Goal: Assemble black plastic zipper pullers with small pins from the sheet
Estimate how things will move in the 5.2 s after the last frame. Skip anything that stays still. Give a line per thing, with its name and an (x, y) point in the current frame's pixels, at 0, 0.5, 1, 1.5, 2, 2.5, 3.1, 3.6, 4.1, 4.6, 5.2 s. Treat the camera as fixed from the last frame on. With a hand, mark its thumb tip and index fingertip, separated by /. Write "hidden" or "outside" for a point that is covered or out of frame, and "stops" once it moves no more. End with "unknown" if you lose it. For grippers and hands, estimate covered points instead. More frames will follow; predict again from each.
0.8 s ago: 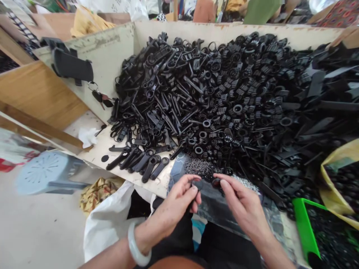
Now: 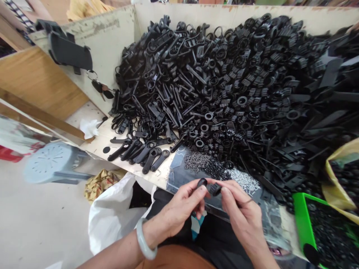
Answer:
black plastic puller body with loop: (200, 187) (198, 199) (197, 202) (207, 202) (200, 199) (178, 220) (180, 188) (180, 188) (194, 197) (190, 188) (190, 183)
black ribbed plastic ring: (214, 189) (206, 189) (204, 195) (208, 200) (194, 201) (176, 220) (181, 187) (179, 187) (200, 191) (196, 184) (195, 182)
left hand: (209, 187)/(212, 192) (209, 181)/(208, 197) (203, 181)/(208, 201) (215, 208)/(218, 201) (200, 196)/(201, 199) (184, 209)/(191, 231) (192, 197)/(188, 187) (190, 191)/(183, 187) (209, 196)/(202, 200) (197, 188)/(192, 197) (196, 186)/(189, 195)
right hand: (221, 189)/(211, 183) (214, 192)/(208, 181) (215, 196)/(204, 189) (217, 203)/(215, 182) (205, 205)/(201, 196) (192, 217)/(186, 208) (199, 175)/(195, 173) (201, 188)/(196, 186) (211, 200)/(205, 195) (226, 187)/(220, 185) (222, 190)/(215, 189)

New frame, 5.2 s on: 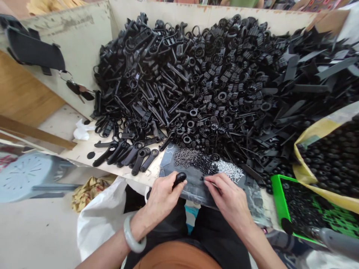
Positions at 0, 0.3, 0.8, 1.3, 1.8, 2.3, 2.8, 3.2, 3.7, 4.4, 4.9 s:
black plastic puller body with loop: (179, 179) (175, 178) (186, 182) (183, 185) (184, 187) (185, 186) (190, 194) (191, 188) (193, 188) (187, 183) (187, 182)
black ribbed plastic ring: (181, 177) (177, 175) (188, 178) (185, 181) (186, 183) (186, 179) (192, 183) (193, 181) (195, 183) (189, 180) (189, 179)
thin metal rod tool: hidden hidden hidden hidden hidden (223, 194) (225, 193) (220, 192) (214, 190) hidden hidden
left hand: (185, 181)/(179, 191) (183, 178)/(178, 188) (201, 183)/(196, 191) (198, 187)/(190, 195) (200, 190)/(192, 195) (200, 185)/(187, 193) (201, 198)/(200, 192) (195, 201)/(196, 189) (193, 202)/(196, 192) (192, 184)/(191, 184) (192, 184)/(191, 184)
right hand: (209, 183)/(204, 182) (204, 178)/(200, 179) (203, 184)/(200, 184) (199, 188)/(197, 189) (199, 190)/(196, 192) (201, 189)/(199, 184) (205, 188)/(203, 185) (198, 192)/(195, 188) (197, 191)/(197, 197) (210, 195)/(205, 185) (209, 195)/(194, 190)

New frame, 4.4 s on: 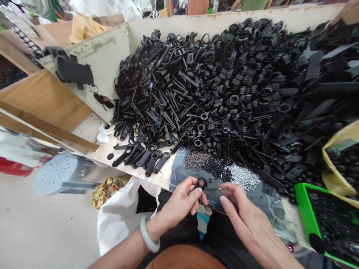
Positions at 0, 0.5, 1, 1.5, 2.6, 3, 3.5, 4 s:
black plastic puller body with loop: (199, 186) (199, 184) (197, 186) (196, 187) (198, 177) (200, 177) (200, 185) (202, 187)
black ribbed plastic ring: (201, 183) (200, 182) (199, 183) (198, 184) (198, 166) (198, 165) (197, 174) (198, 175)
thin metal rod tool: hidden hidden hidden hidden (231, 140) (264, 167) hidden hidden
flat black plastic cover strip: hidden hidden hidden hidden hidden (236, 162) (207, 198) (207, 189)
left hand: (204, 187)/(203, 187) (203, 186)/(203, 187) (203, 186)/(201, 188) (202, 193)/(201, 192) (205, 171)/(200, 168) (206, 178)/(204, 168) (208, 183)/(205, 180) (208, 184)/(206, 176)
right hand: (223, 199)/(217, 189) (222, 199)/(206, 193) (221, 199)/(205, 192) (216, 202)/(203, 198) (231, 144)/(228, 146) (238, 165)/(237, 167) (209, 203)/(202, 187) (219, 203)/(211, 192)

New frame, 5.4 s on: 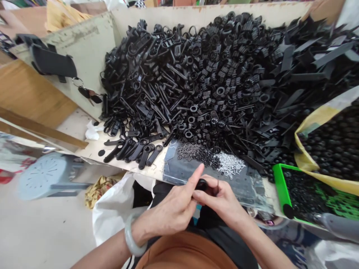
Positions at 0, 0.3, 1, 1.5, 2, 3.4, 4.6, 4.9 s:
black plastic puller body with loop: (201, 185) (210, 189) (215, 180) (207, 173) (205, 184) (150, 153) stops
thin metal rod tool: (218, 184) (224, 186) (242, 191) (234, 190) (228, 189) (170, 132) (181, 130) (203, 138)
left hand: (193, 200)/(199, 166) (201, 193)/(195, 155) (203, 187)/(210, 189) (198, 181)/(203, 185) (209, 199)/(213, 176) (153, 157)/(147, 163) (176, 160)/(178, 152) (177, 159)/(178, 152)
right hand: (192, 192)/(192, 193) (203, 190)/(202, 182) (210, 178)/(208, 177) (204, 176)/(199, 169) (199, 191)/(197, 193) (174, 130)/(170, 129) (181, 128)/(179, 129) (186, 142)/(185, 142)

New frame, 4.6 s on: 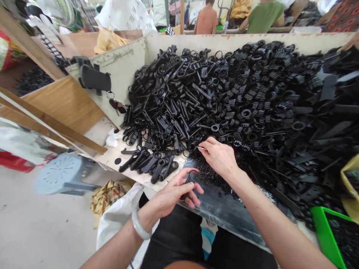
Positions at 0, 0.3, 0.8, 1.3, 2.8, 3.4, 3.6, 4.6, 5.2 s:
thin metal rod tool: (201, 148) (229, 162) hidden hidden (252, 219) (242, 214) (243, 214) hidden hidden
black plastic puller body with loop: (188, 185) (190, 183) (212, 204) (217, 213) (214, 213) (212, 217) (213, 219) hidden (217, 191)
black ribbed plastic ring: hidden (205, 164) (219, 202) (223, 209) (218, 211) (215, 210) (216, 212) hidden (220, 188)
left hand: (197, 184)/(198, 173) (199, 182)/(198, 172) (217, 213)/(224, 199) (226, 217)/(229, 208) (223, 224)/(218, 219) (227, 227)/(220, 224) (230, 230)/(224, 226) unknown
right hand: (202, 146)/(199, 146) (209, 163)/(206, 163) (230, 205)/(222, 202) (238, 217)/(227, 211) (225, 215)/(214, 202) (218, 215)/(208, 201) (219, 217)/(208, 203) (228, 198)/(223, 200) (243, 211)/(238, 212)

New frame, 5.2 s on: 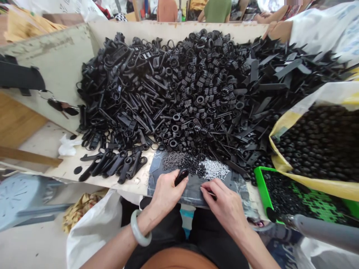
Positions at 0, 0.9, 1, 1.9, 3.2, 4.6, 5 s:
black plastic puller body with loop: (181, 176) (166, 171) (164, 174) (164, 185) (171, 193) (175, 187) (175, 186)
black ribbed plastic ring: (184, 173) (168, 168) (167, 171) (166, 181) (173, 185) (177, 185) (176, 184)
left hand: (185, 177)/(180, 186) (167, 173)/(165, 179) (168, 174)/(166, 182) (177, 185)/(175, 191) (176, 201)/(175, 196) (179, 189)/(181, 193) (179, 188)/(180, 192)
right hand: (204, 188)/(202, 190) (193, 188)/(190, 191) (190, 186)/(187, 190) (181, 189)/(178, 191) (181, 190)/(175, 188) (197, 198)/(182, 192) (193, 195)/(182, 190)

